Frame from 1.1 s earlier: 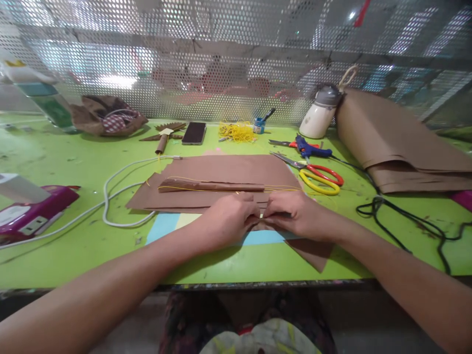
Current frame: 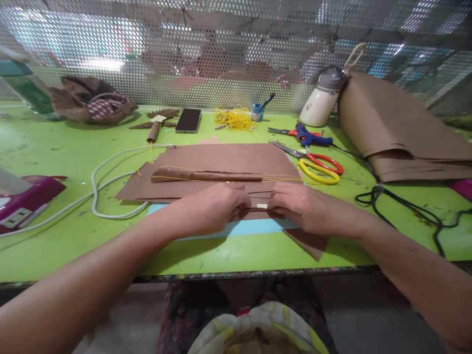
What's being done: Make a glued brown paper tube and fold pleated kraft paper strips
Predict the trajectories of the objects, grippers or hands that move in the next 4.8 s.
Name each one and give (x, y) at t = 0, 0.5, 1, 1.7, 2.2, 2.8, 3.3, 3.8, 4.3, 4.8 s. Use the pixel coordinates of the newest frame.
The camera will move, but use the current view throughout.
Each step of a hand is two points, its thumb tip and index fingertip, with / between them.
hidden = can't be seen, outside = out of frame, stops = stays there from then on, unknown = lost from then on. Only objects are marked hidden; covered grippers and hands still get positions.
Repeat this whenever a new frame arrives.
small pleated kraft paper strip: (258, 214) (256, 214) (257, 214) (257, 214) (257, 215) (258, 214) (249, 208) (262, 197) (260, 195) (265, 199)
left hand: (234, 210)/(243, 220) (247, 210)/(246, 216) (225, 212)/(240, 219) (237, 209)/(235, 215) (227, 212)/(239, 214) (236, 224)/(241, 223) (262, 189)/(252, 208) (271, 199)/(257, 212) (268, 199)/(257, 211) (278, 202)/(256, 216)
right hand: (280, 209)/(274, 218) (263, 210)/(265, 215) (278, 210)/(275, 218) (279, 209)/(281, 217) (286, 212)/(282, 219) (285, 219)/(286, 224) (289, 211)/(285, 216) (291, 191)/(272, 182) (261, 193)/(268, 201) (269, 190)/(280, 200)

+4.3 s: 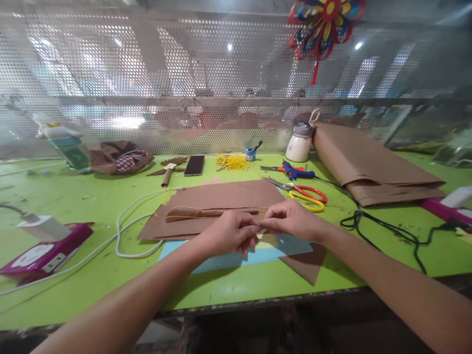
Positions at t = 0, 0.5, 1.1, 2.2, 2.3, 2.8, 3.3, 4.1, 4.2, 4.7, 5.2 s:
small pleated kraft paper strip: (259, 226) (263, 229) (263, 227) (261, 225) (262, 225) (264, 228) (264, 230) (257, 228) (257, 228) (261, 212) (275, 232)
left hand: (265, 228)/(258, 241) (271, 231)/(257, 244) (267, 234)/(259, 246) (252, 231)/(252, 235) (253, 232)/(252, 235) (261, 231)/(260, 234) (258, 234)/(253, 240) (249, 230)/(240, 240) (252, 231)/(237, 243) (257, 222)/(246, 236) (273, 236)/(272, 256)
right hand: (259, 224)/(267, 231) (265, 221)/(277, 229) (266, 221)/(273, 228) (272, 227)/(270, 225) (272, 227)/(271, 226) (270, 229)/(269, 231) (272, 233)/(272, 235) (272, 220)/(278, 224) (274, 216)/(280, 220) (278, 207)/(267, 201) (275, 221)/(270, 227)

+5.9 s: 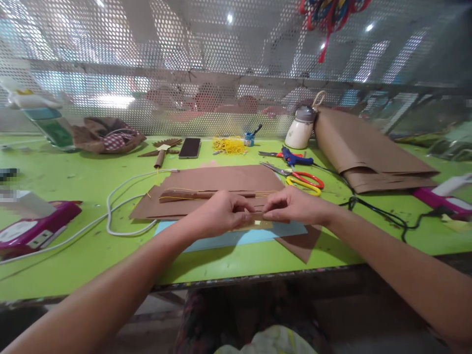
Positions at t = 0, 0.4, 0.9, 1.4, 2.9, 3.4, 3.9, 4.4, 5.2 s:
left hand: (251, 218)/(255, 219) (251, 221)/(252, 223) (251, 224)/(253, 227) (252, 222)/(253, 226) (248, 223)/(250, 230) (247, 222)/(249, 226) (246, 223)/(248, 229) (240, 224)/(244, 230) (256, 219)/(255, 224)
right hand: (265, 219)/(265, 222) (260, 221)/(257, 223) (260, 225)/(260, 228) (260, 223)/(259, 227) (259, 222)/(257, 228) (263, 220)/(260, 225) (263, 221)/(264, 227) (267, 221)/(267, 227) (262, 221)/(263, 222)

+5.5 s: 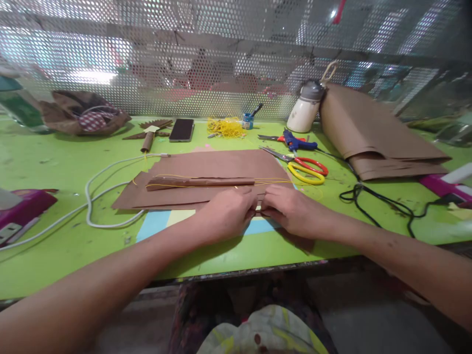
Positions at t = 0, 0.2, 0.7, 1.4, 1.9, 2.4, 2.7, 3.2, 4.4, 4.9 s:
small pleated kraft paper strip: (257, 213) (258, 213) (258, 215) (257, 215) (255, 215) (255, 213) (253, 204) (251, 202) stops
left hand: (254, 210)/(253, 213) (251, 212)/(249, 215) (257, 212)/(263, 214) (246, 214)/(248, 218) (244, 214)/(241, 219) (244, 214)/(243, 219) (247, 207)/(247, 209) (247, 210)/(231, 214) (249, 205)/(244, 212) (249, 204)/(243, 214)
right hand: (263, 210)/(264, 215) (264, 212)/(268, 214) (271, 213)/(271, 220) (279, 221)/(277, 225) (275, 228)/(277, 229) (283, 206)/(271, 199) (258, 205)/(248, 206) (261, 202)/(262, 209) (257, 200)/(255, 209) (257, 200)/(250, 206)

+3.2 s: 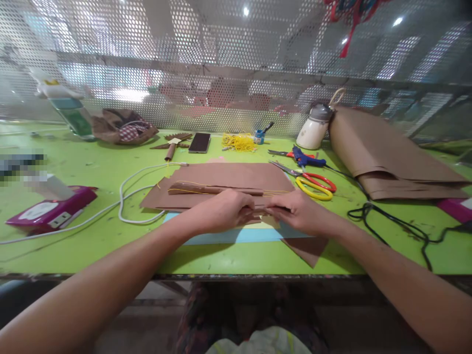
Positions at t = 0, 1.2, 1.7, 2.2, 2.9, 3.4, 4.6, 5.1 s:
left hand: (256, 217)/(241, 220) (258, 212)/(253, 219) (258, 212)/(252, 221) (254, 210)/(251, 217) (256, 214)/(251, 218) (254, 218)/(250, 218) (255, 214)/(251, 216) (253, 216)/(250, 223)
right hand: (269, 211)/(269, 218) (266, 208)/(263, 217) (266, 208)/(258, 213) (266, 205)/(270, 216) (267, 207)/(270, 215) (267, 208)/(269, 215) (269, 206)/(271, 214) (265, 215)/(265, 221)

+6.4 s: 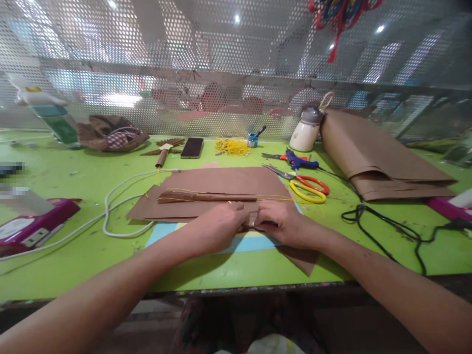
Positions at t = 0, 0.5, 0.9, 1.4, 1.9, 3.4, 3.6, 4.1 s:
small pleated kraft paper strip: (250, 228) (248, 229) (249, 228) (248, 228) (250, 227) (256, 215) (257, 218) (266, 210)
left hand: (245, 226)/(243, 233) (234, 227)/(236, 234) (239, 224)/(241, 227) (219, 226)/(235, 228) (232, 229)/(243, 232) (257, 210)/(260, 226) (261, 214)/(259, 233) (260, 218)/(259, 230)
right hand: (258, 224)/(259, 233) (261, 225)/(261, 234) (259, 224)/(261, 232) (259, 224)/(262, 231) (261, 231)/(260, 237) (277, 217)/(260, 220) (274, 220)/(258, 223) (275, 221)/(262, 201)

